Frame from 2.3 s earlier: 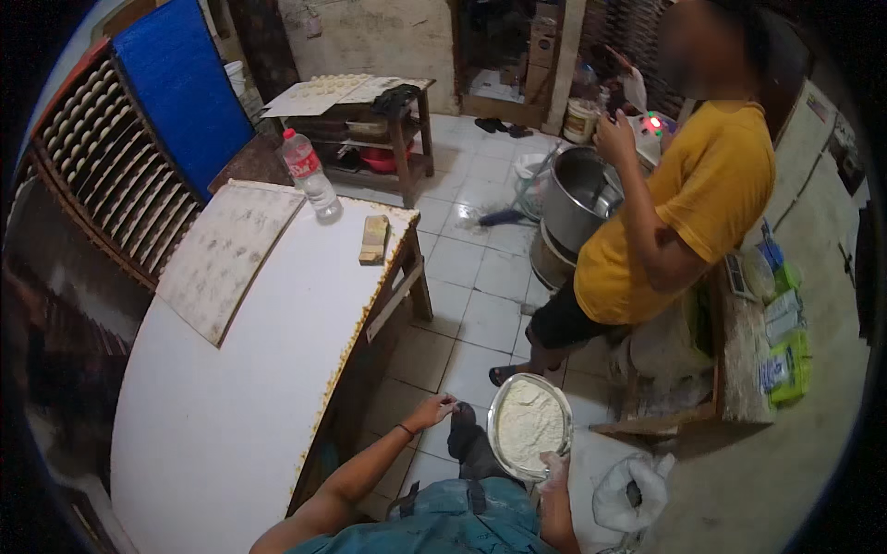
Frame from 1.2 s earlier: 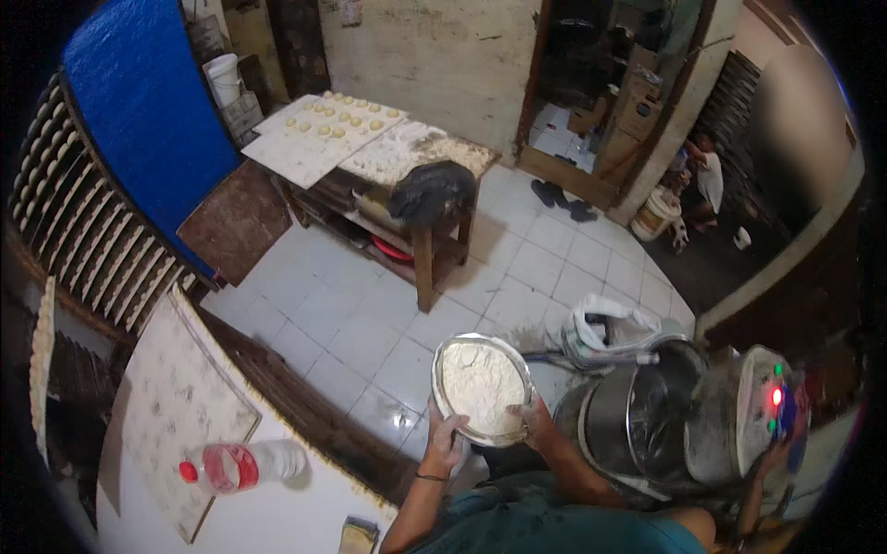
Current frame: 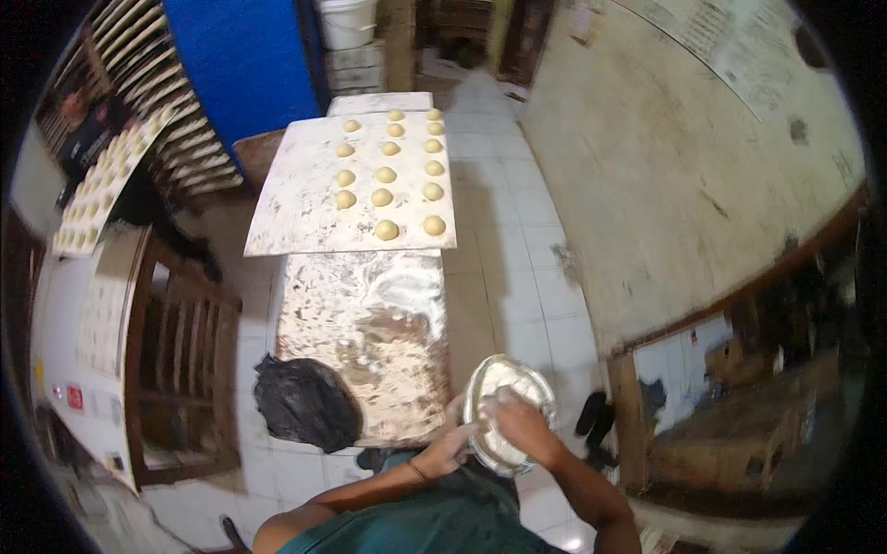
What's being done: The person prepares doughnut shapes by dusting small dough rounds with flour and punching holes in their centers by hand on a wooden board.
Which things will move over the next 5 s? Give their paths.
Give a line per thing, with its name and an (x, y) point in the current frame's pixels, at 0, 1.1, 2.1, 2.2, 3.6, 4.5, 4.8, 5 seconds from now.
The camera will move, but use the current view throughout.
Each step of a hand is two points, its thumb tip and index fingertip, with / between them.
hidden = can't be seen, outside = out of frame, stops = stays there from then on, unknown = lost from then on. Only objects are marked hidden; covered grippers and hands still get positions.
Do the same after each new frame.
metal bowl of flour: (509, 413) (434, 308) (413, 324) (409, 325) (374, 322) (384, 313) stops
left hand: (481, 429)/(470, 397) (458, 347)/(438, 356) (433, 369)/(427, 372) (428, 369)/(422, 372) (410, 361)/(395, 366) (420, 349)/(410, 353) (422, 358)/(411, 367) (441, 368)/(432, 381)
right hand: (491, 417)/(489, 406) (332, 101)/(330, 105) (399, 93)/(396, 98) (398, 90)/(395, 96) (397, 359)/(387, 361) (284, 173)/(283, 177) (273, 153)/(277, 149) (287, 129)/(288, 127)

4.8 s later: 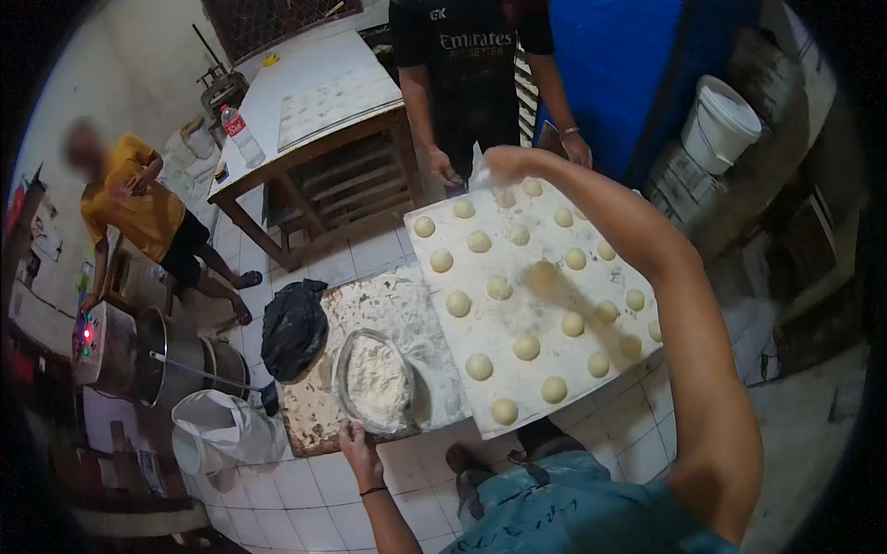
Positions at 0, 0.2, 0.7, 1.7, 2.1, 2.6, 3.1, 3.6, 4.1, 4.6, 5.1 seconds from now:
left hand: (357, 424)/(353, 416) (351, 443)/(343, 436) (348, 481)/(337, 481) (280, 485)/(272, 478) (288, 540)/(275, 532) (331, 528)/(315, 517) (346, 440)/(336, 433) (392, 434)/(383, 420) (382, 438)/(384, 430) (380, 438)/(383, 428) (350, 450)/(353, 440)
right hand: (484, 183)/(495, 184) (528, 176)/(535, 174) (612, 142)/(614, 142) (557, 354)/(556, 352) (668, 311)/(663, 307) (698, 278)/(691, 279) (395, 349)/(393, 353) (383, 401)/(384, 391) (365, 413)/(375, 407) (368, 415)/(375, 406) (365, 365)/(360, 372)

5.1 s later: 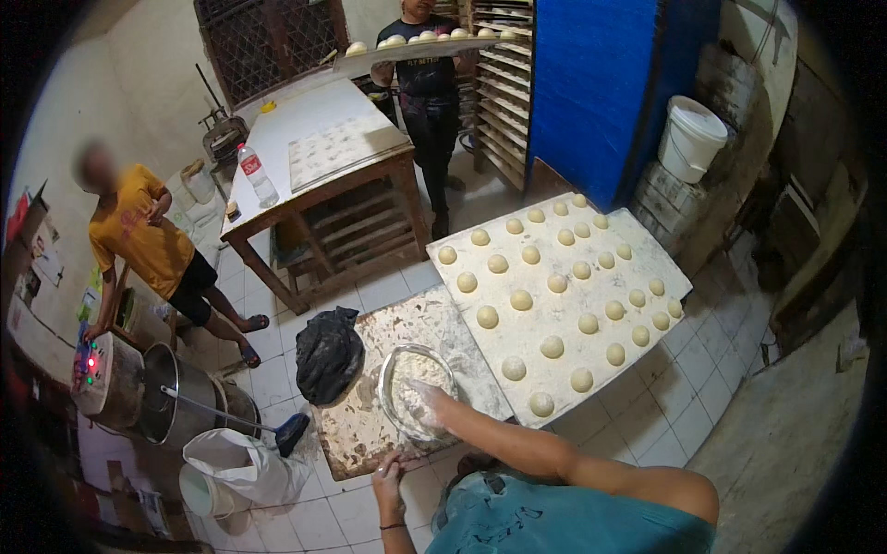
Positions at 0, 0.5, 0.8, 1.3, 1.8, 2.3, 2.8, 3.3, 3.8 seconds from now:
left hand: (394, 465)/(396, 454) (359, 529)/(356, 522) outside (434, 525)/(428, 523) (421, 541)/(419, 539) (394, 504)/(394, 502) (393, 504)/(393, 503) (407, 485)/(405, 483) (471, 499)/(468, 500)
right hand: (405, 379)/(399, 388) (489, 347)/(480, 360) (662, 312)/(662, 325) (566, 294)/(570, 294) (491, 196)/(493, 192) (590, 238)/(592, 247) (664, 254)/(667, 263) (639, 195)/(636, 200) (619, 191)/(618, 195)

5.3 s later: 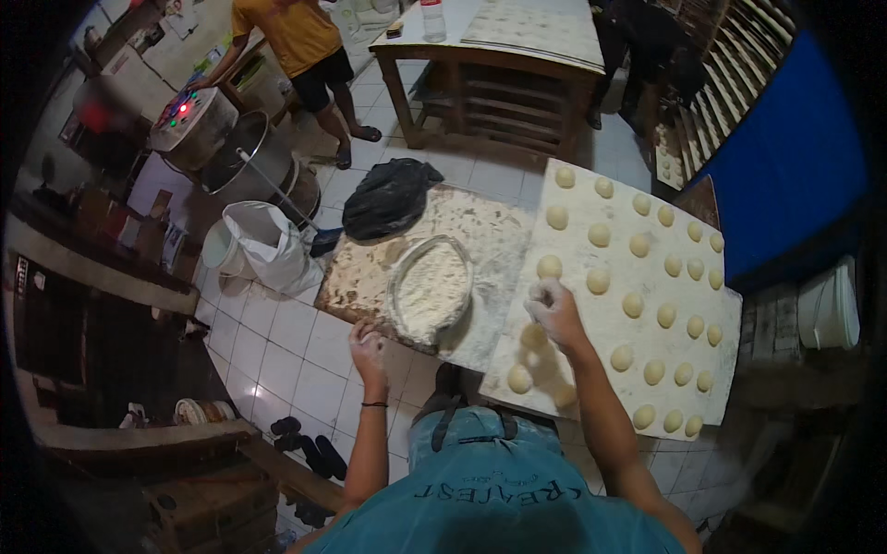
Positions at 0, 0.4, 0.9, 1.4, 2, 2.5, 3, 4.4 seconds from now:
left hand: (370, 336)/(359, 325) (413, 329)/(406, 316) (405, 332)/(411, 325) (390, 329)/(399, 322) (335, 315)/(339, 307) (289, 356)/(296, 354) (364, 414)/(368, 417) (408, 441)/(410, 441)
right hand: (528, 303)/(535, 302) (428, 298)/(430, 290) (401, 314)/(419, 297) (398, 312)/(415, 307) (411, 307)/(416, 302) (435, 263)/(440, 268) (512, 287)/(490, 290) (654, 490)/(646, 493)

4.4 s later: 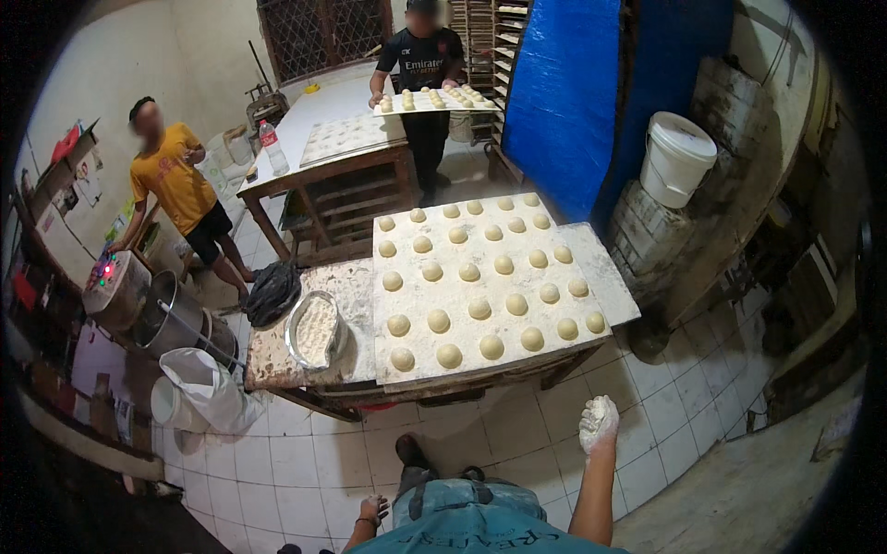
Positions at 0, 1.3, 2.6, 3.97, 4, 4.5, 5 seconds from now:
left hand: (378, 495)/(381, 496) (370, 497)/(372, 498) (377, 383)/(382, 382) (335, 492)/(337, 495) (333, 495)/(337, 499) (328, 455)/(330, 457) (324, 453)/(327, 456)
right hand: (607, 395)/(601, 402) (594, 381)/(586, 386) (480, 276)/(467, 282) (426, 169)/(434, 171) (428, 169)/(436, 170) (477, 269)/(488, 271) (574, 258)/(578, 265)

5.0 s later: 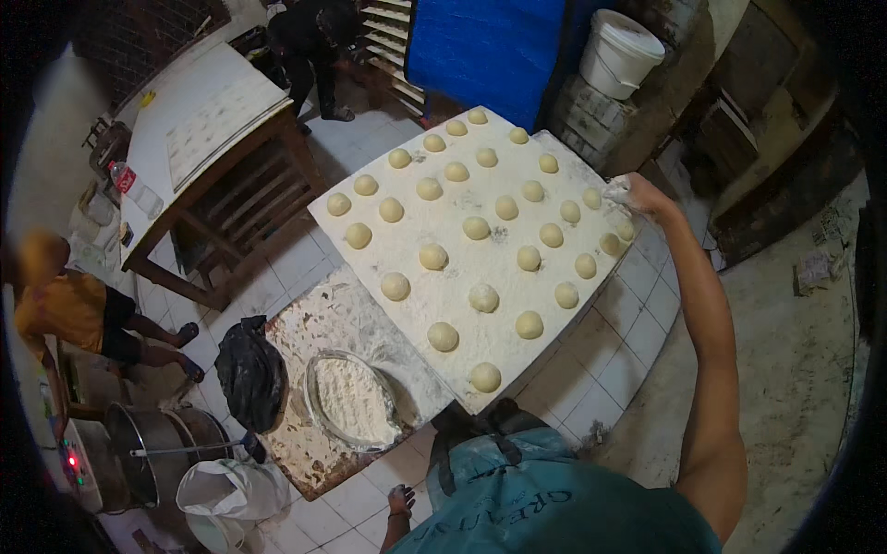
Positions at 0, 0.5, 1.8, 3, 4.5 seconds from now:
left hand: (401, 485)/(403, 484) (420, 471)/(423, 468) (427, 465)/(429, 465) (427, 512)/(429, 514) (400, 467)/(406, 467)
right hand: (605, 190)/(608, 196) (432, 47)/(444, 58) (579, 214)/(571, 208) (369, 417)/(357, 409) (330, 368)/(329, 378)

